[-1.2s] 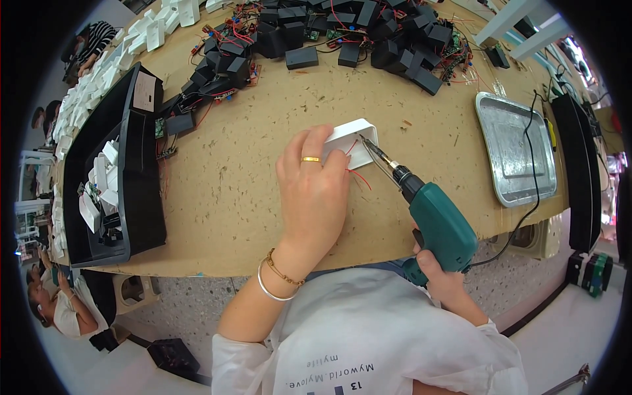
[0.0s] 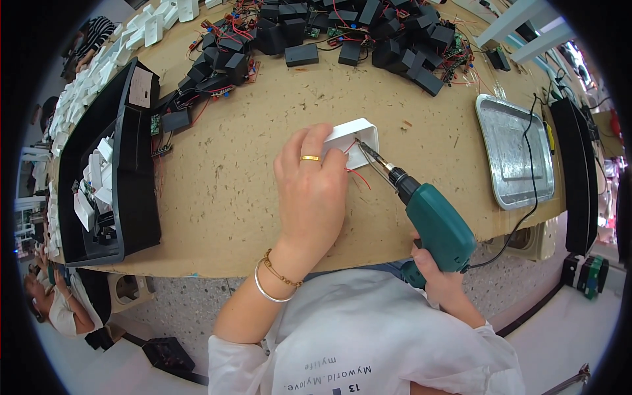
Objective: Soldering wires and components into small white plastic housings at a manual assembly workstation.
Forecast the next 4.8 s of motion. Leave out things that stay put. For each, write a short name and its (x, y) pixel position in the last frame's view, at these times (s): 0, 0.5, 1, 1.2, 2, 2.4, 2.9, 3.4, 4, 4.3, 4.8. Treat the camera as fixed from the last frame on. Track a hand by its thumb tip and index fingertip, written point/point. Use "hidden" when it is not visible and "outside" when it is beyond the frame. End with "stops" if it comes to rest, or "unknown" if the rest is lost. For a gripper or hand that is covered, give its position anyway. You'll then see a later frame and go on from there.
right hand: (413, 255)/(415, 231) (416, 256)/(418, 226) (416, 255)/(417, 239) (411, 254)/(415, 249) (415, 256)/(418, 246) (416, 258)/(418, 245) (421, 267)/(418, 227) (417, 266)/(416, 227) (422, 268)/(416, 227) (416, 266)/(414, 228) (416, 265)/(413, 227)

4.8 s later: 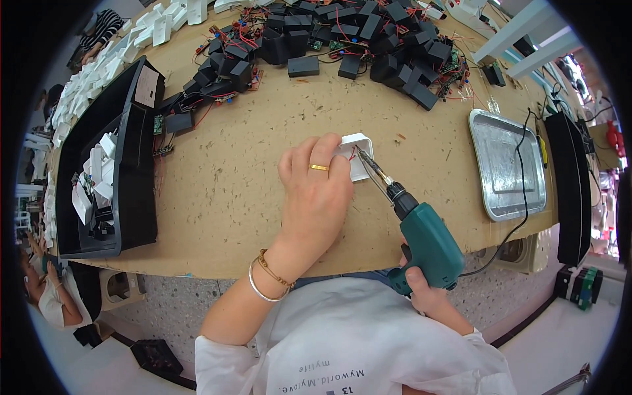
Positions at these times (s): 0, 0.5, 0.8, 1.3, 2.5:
right hand: (406, 272)/(404, 237) (407, 273)/(404, 237) (402, 270)/(404, 250) (399, 267)/(406, 253) (398, 264)/(405, 257)

